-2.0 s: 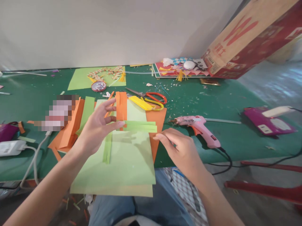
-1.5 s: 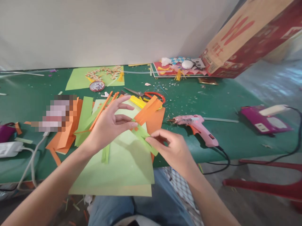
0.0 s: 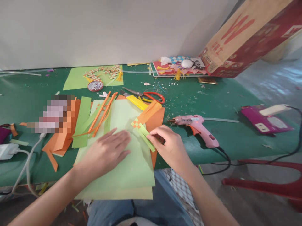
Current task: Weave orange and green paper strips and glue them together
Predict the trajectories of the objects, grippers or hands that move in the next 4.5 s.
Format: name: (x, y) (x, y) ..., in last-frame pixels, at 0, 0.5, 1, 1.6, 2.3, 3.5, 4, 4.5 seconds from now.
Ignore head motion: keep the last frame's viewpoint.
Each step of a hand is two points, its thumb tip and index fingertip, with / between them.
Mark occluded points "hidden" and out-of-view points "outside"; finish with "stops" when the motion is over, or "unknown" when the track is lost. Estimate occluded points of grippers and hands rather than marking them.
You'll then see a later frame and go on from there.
woven orange and green paper strips: (139, 124) (136, 127) (136, 126) (136, 127) (135, 132) (132, 133) stops
left hand: (130, 150)/(134, 141) (132, 155)/(138, 149) (130, 150)/(135, 144) (134, 153)/(138, 144) (123, 130)/(127, 128) (129, 135)/(131, 134) (130, 135)/(127, 136) (126, 131)/(128, 135)
right hand: (150, 134)/(152, 141) (148, 135)/(148, 140) (149, 134)/(149, 139) (149, 134)/(149, 138) (148, 134)/(149, 140) (145, 140)/(148, 150) (134, 139)/(135, 148) (136, 146)/(139, 146)

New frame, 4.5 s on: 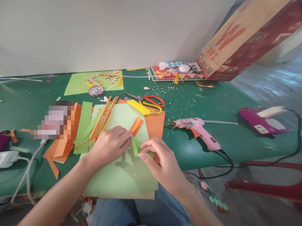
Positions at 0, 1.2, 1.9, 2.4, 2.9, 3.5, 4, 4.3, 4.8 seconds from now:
pink hot glue gun: (196, 127) (196, 127) (196, 127) (194, 123) (160, 125) (159, 126) (159, 125) (176, 124) (204, 126)
left hand: (129, 136)/(130, 139) (130, 135)/(124, 144) (130, 135)/(124, 145) (129, 135)/(123, 145) (129, 135)/(122, 145) (129, 135)/(122, 146) (130, 135)/(123, 145) (126, 136)/(131, 138) (129, 136)/(130, 133)
right hand: (140, 151)/(142, 151) (160, 146)/(150, 140) (210, 142)/(213, 139) (192, 133)/(199, 133) (165, 136)/(169, 131) (165, 137)/(168, 132) (165, 136)/(168, 133) (178, 136)/(185, 132) (201, 137)/(209, 137)

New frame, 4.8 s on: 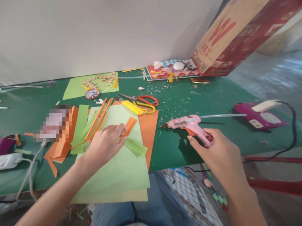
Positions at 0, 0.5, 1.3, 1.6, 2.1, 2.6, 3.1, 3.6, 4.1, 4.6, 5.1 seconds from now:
woven orange and green paper strips: (128, 137) (128, 137) (125, 138) (126, 136) (128, 141) (130, 141) (132, 142) (134, 143) (136, 143) (134, 143) (132, 142)
left hand: (121, 136)/(123, 134) (126, 136)/(123, 131) (124, 143)/(120, 136) (123, 140)/(121, 134) (121, 141)/(127, 131) (122, 139)/(129, 136) (134, 142)/(128, 143) (129, 138)/(125, 143) (136, 145)/(130, 139) (130, 138)/(128, 140) (128, 138)/(124, 143)
right hand: (190, 135)/(198, 135) (191, 134)/(198, 135) (166, 142)/(169, 133) (138, 150)/(137, 145) (160, 141)/(154, 136) (154, 145)/(148, 139) (147, 142)/(145, 139) (182, 138)/(181, 133) (185, 135)/(201, 126) (185, 135)/(201, 126) (188, 130)/(196, 128)

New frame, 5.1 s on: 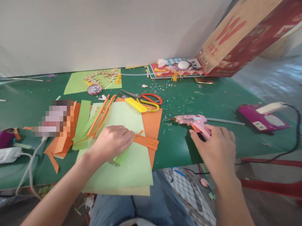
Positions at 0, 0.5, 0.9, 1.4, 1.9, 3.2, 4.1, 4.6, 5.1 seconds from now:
pink hot glue gun: (198, 124) (168, 124) (159, 124) (159, 124) (159, 123) (176, 123) (204, 125) (205, 124) (202, 124)
left hand: (133, 135)/(128, 139) (130, 134)/(129, 138) (130, 134)/(129, 138) (129, 134)/(128, 138) (129, 134)/(127, 138) (131, 134)/(132, 130) (130, 134)/(132, 131) (127, 134)/(131, 133) (131, 142)/(130, 135)
right hand: (192, 129)/(200, 127) (171, 133)/(173, 127) (164, 134)/(164, 126) (164, 134)/(164, 126) (165, 134)/(164, 126) (173, 132)/(179, 125) (200, 136)/(207, 128) (201, 128)/(209, 127) (155, 134)/(153, 126)

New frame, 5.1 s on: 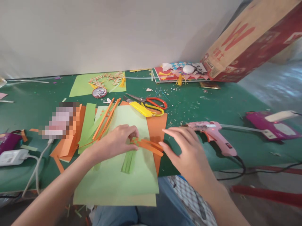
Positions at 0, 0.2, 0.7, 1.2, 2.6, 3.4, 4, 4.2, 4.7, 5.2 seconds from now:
woven orange and green paper strips: (137, 143) (135, 138) (124, 117) (127, 122) (128, 119) (127, 121) (130, 122) stops
pink hot glue gun: (212, 132) (212, 132) (212, 132) (212, 132) (209, 128) (200, 114) stops
left hand: (137, 147)/(136, 140) (136, 142)/(135, 137) (127, 117)/(123, 119) (128, 119)/(121, 123) (130, 118)/(120, 122) (131, 118)/(122, 124) (131, 122)/(122, 128) (130, 121)/(124, 128) stops
right hand: (162, 141)/(161, 132) (139, 147)/(141, 138) (127, 119)/(137, 123) (128, 123)/(137, 126) (216, 144)/(219, 149) (126, 123)/(135, 124) (127, 125)/(140, 124) (127, 126)/(138, 125) (126, 125)/(137, 125) (126, 126)/(140, 123)

